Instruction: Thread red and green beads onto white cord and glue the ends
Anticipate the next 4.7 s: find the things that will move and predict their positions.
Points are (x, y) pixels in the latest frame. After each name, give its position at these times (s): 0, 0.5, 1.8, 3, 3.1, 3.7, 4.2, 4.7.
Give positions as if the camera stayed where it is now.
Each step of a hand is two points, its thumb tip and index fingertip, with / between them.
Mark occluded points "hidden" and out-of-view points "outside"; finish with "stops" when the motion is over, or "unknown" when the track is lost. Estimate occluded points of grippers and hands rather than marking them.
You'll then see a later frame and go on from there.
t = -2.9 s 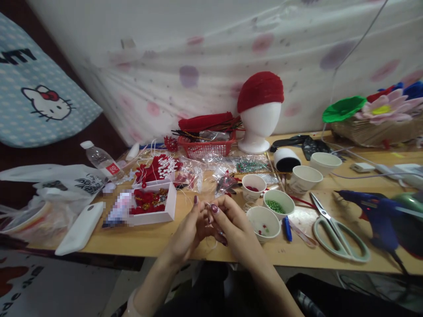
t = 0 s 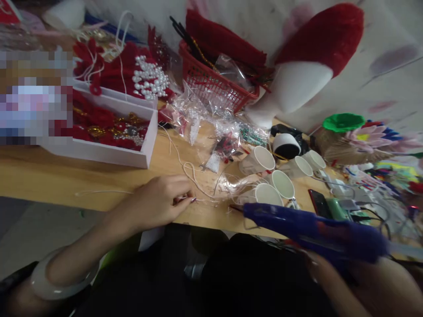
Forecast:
blue hot glue gun: (306, 204) (233, 201) (234, 201) (193, 178) (192, 177) (202, 172) (201, 172) (196, 174)
short white cord: (173, 197) (178, 198) (176, 199) (156, 188) (155, 187) (158, 186) (157, 187) (156, 189)
left hand: (190, 194)/(188, 203) (190, 196)/(187, 204) (189, 195)/(185, 204) (159, 193)/(155, 197) stops

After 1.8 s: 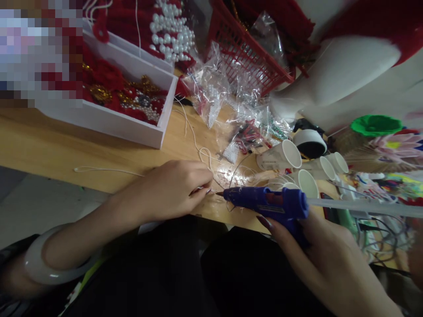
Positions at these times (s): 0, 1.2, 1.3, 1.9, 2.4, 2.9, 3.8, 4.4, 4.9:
blue hot glue gun: (272, 203) (231, 171) (228, 169) (240, 164) (238, 164) (234, 165) (233, 166) (239, 163) (234, 170)
short white cord: (190, 188) (168, 173) (168, 172) (171, 171) (170, 172) stops
left hand: (205, 185)/(200, 195) (171, 179)/(168, 184) stops
right hand: (272, 217)/(282, 230) (230, 185)/(236, 191) (227, 183)/(232, 184) (237, 181)/(246, 191) (238, 182)/(238, 187) (233, 183)/(234, 189) (233, 184)/(240, 194) (234, 182)/(241, 192) (233, 188)/(238, 196)

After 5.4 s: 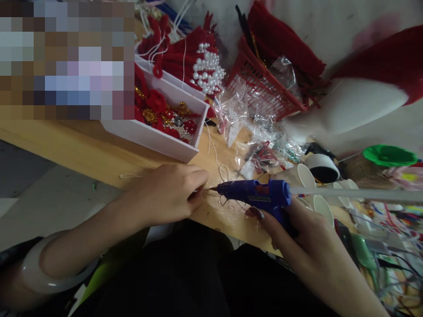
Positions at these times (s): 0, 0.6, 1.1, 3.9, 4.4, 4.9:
blue hot glue gun: (259, 194) (260, 194) (259, 194) outside stops
short white cord: (194, 190) (194, 190) (194, 191) (191, 185) (368, 241) (327, 224)
left hand: (195, 189)/(191, 196) (195, 190)/(191, 195) (195, 190)/(191, 196) (204, 188)/(193, 195) (355, 226)/(347, 239) (317, 224)/(293, 225)

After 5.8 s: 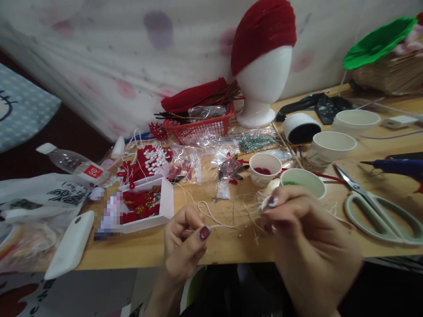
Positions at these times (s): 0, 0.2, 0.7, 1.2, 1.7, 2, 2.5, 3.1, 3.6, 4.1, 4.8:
short white cord: (202, 229) (196, 223) (196, 237) (200, 237) (184, 220) (199, 223) (206, 222) (204, 227) (208, 238) (228, 214) (219, 172)
left hand: (206, 227)/(200, 237) (197, 220)/(192, 229) (200, 234)/(194, 241) (208, 231)/(198, 240) (186, 218)/(179, 227) (192, 222)/(187, 234) (204, 240)/(204, 216) (201, 236)/(205, 236) (123, 223)/(131, 218) (204, 243)/(207, 240) (199, 227)/(202, 211)
right hand: (272, 207)/(265, 225) (325, 230)/(297, 271) (215, 232)/(214, 248) (233, 222)/(228, 235) (226, 243)/(248, 298) (201, 227)/(199, 214) (209, 222)/(209, 229) (212, 235)/(203, 229) (216, 207)/(210, 204) (249, 179)/(243, 177) unknown

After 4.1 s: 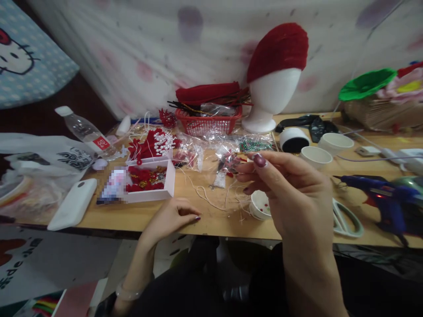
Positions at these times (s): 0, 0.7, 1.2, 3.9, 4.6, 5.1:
short white cord: (237, 179) (246, 142) (246, 86) hidden hidden hidden
left hand: (200, 217)/(202, 216) (199, 201)/(202, 191) (224, 193)/(224, 197) (269, 184)/(277, 192) (285, 182)/(287, 189) (311, 162)/(285, 166)
right hand: (256, 158)/(252, 155) (265, 113)/(259, 110) unknown

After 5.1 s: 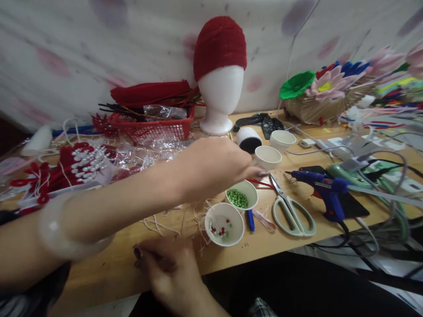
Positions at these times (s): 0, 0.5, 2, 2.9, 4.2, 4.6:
short white cord: hidden (157, 246) (159, 230) (159, 229) (155, 234) (155, 233)
small green bead: hidden (163, 224) (159, 223) (158, 225) (154, 231) (154, 231)
left hand: (257, 172)/(233, 179) (163, 216)/(164, 233) (161, 219)/(165, 224) (162, 218)/(163, 223) (153, 228)/(156, 227) (150, 231)/(157, 229)
right hand: (138, 254)/(126, 264) (160, 252)/(147, 248) (161, 240)/(149, 238) (162, 237)/(154, 232) (161, 239)/(148, 237) (157, 239)/(146, 233)

